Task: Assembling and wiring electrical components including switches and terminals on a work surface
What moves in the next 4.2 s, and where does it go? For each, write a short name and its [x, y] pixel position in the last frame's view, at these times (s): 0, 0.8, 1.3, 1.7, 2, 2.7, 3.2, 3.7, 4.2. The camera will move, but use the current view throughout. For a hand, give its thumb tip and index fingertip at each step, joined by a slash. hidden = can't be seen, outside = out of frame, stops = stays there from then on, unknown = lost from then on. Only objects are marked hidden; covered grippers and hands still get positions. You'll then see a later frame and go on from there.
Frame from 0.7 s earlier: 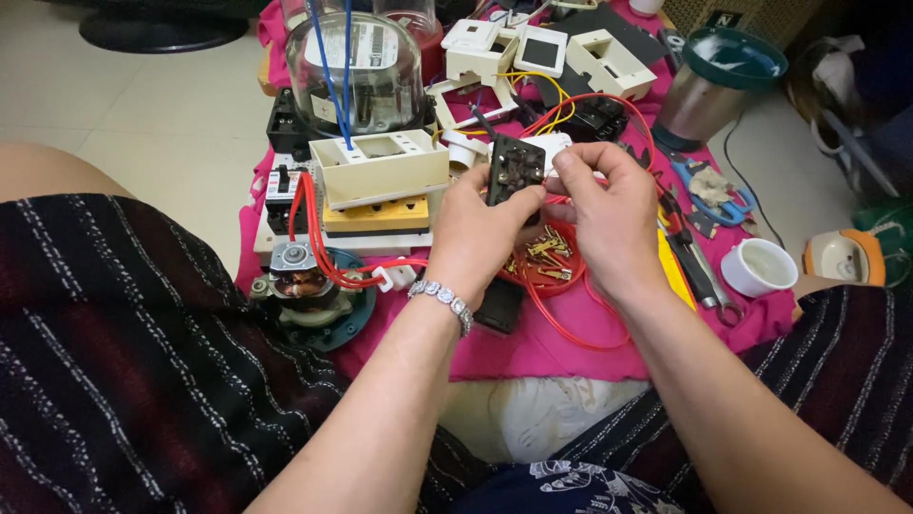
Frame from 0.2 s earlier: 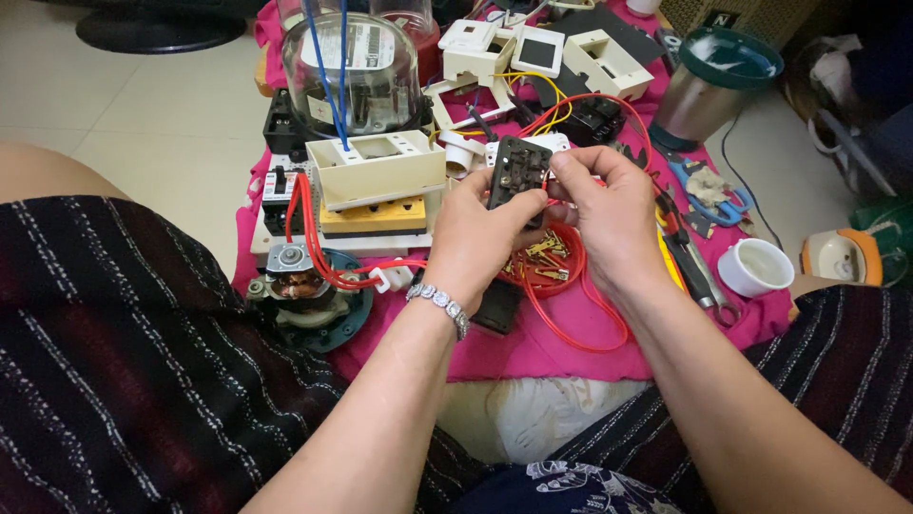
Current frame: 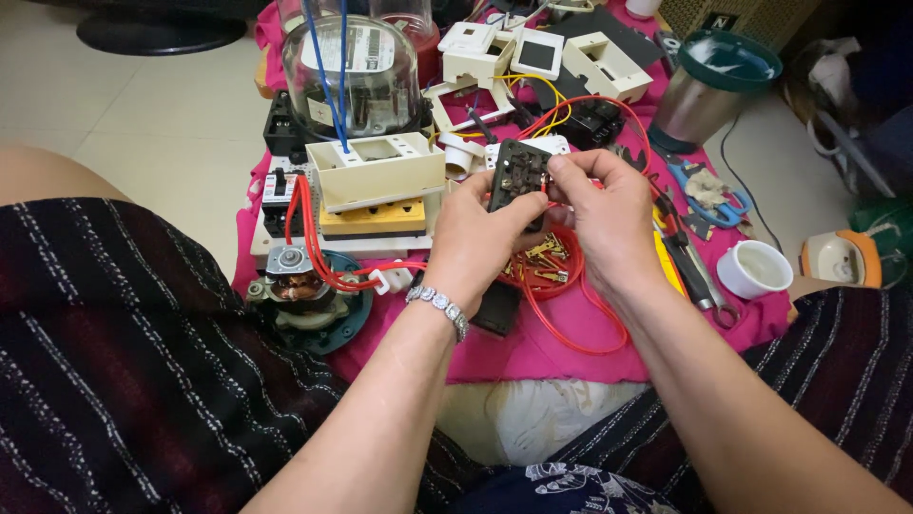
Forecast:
black socket module: [518, 176] [508, 171] [504, 167] [505, 172] [500, 174] [499, 164] [504, 166] [501, 171] [468, 172]
looped red wire: [559, 336] [556, 334] [553, 332] [553, 333] [552, 335] [549, 326] [546, 324] [555, 330] [538, 332]
left hand: [540, 200]/[516, 188] [536, 191]/[523, 198] [516, 187]/[510, 188] [521, 186]/[516, 187] [517, 189]/[507, 191] [524, 185]/[513, 189] [525, 188]/[515, 189] [517, 167]/[499, 174] [504, 190]/[456, 175]
right hand: [557, 161]/[554, 166] [543, 165]/[545, 167] [542, 157]/[540, 161] [543, 170]/[544, 176] [530, 179]/[535, 188] [540, 175]/[536, 183] [541, 182]/[534, 189] [566, 171]/[558, 167] [636, 224]/[638, 214]

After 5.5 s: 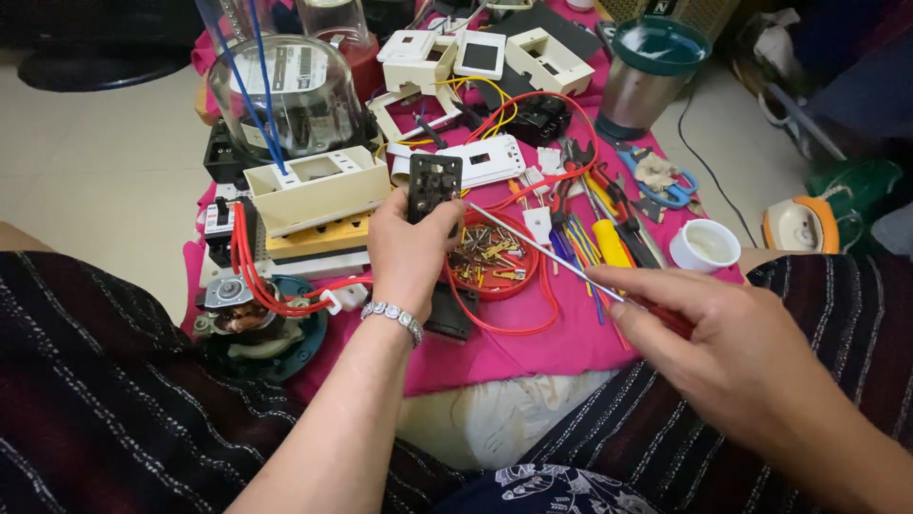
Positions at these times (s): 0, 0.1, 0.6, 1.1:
right hand: [623, 318]/[593, 287] [621, 321]/[587, 284] [619, 316]/[588, 281] [628, 289]/[588, 284]

